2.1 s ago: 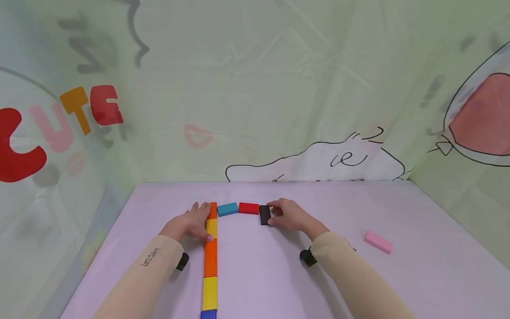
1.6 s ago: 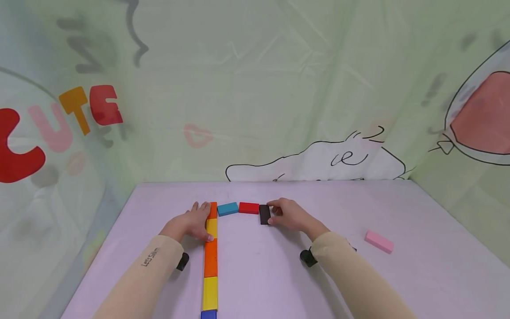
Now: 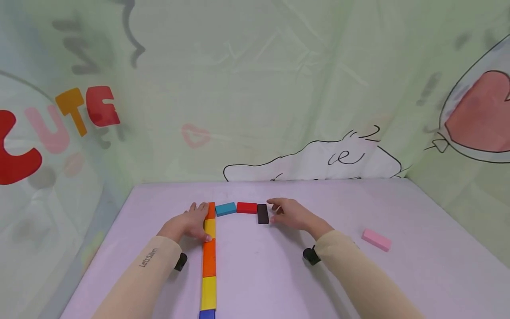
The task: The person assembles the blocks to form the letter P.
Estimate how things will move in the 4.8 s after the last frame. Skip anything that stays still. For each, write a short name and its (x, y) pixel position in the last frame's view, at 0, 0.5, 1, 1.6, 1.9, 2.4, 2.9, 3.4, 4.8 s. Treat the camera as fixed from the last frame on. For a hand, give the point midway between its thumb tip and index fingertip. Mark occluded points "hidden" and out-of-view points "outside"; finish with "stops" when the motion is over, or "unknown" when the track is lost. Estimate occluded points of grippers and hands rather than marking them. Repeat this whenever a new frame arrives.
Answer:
small purple block: hidden (345, 251) (345, 251) (347, 254) (345, 255) (316, 251) (283, 243) (256, 239) (223, 237)
right hand: (281, 211) (309, 220) (350, 243) (363, 252) (360, 254) (332, 251) (298, 243) (272, 238) (237, 237)

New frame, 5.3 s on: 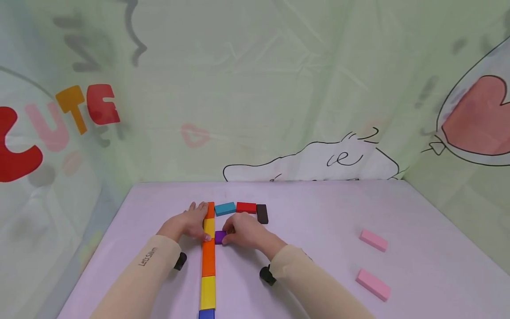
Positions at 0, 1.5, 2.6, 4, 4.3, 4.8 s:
pink rectangular block: (373, 240) (373, 240) hidden (372, 241) (358, 241) (325, 241)
right hand: (234, 238) (243, 237) (343, 235) (393, 245) (379, 242) (345, 242)

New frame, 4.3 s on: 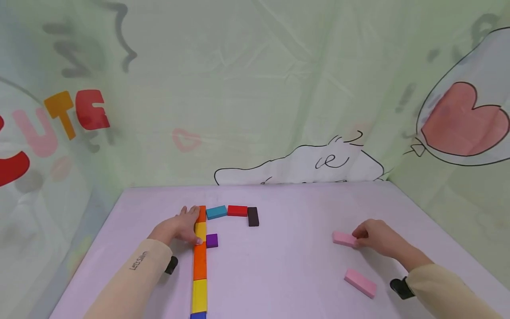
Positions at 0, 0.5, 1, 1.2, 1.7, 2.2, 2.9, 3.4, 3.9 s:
pink rectangular block: (345, 239) (314, 240) (282, 242) (272, 242) (254, 241) (243, 240) (232, 240) stops
right hand: (365, 240) (333, 241) (302, 242) (292, 242) (275, 241) (263, 240) (251, 239) stops

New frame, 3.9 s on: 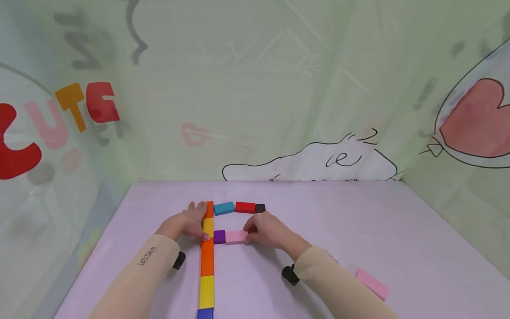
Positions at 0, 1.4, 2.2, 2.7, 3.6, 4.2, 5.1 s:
pink rectangular block: (372, 284) (372, 284) (372, 284) (372, 284) (371, 288) (349, 280) (286, 255)
right hand: (256, 236) (293, 245) (364, 270) (379, 280) (384, 286) (363, 279) (302, 258)

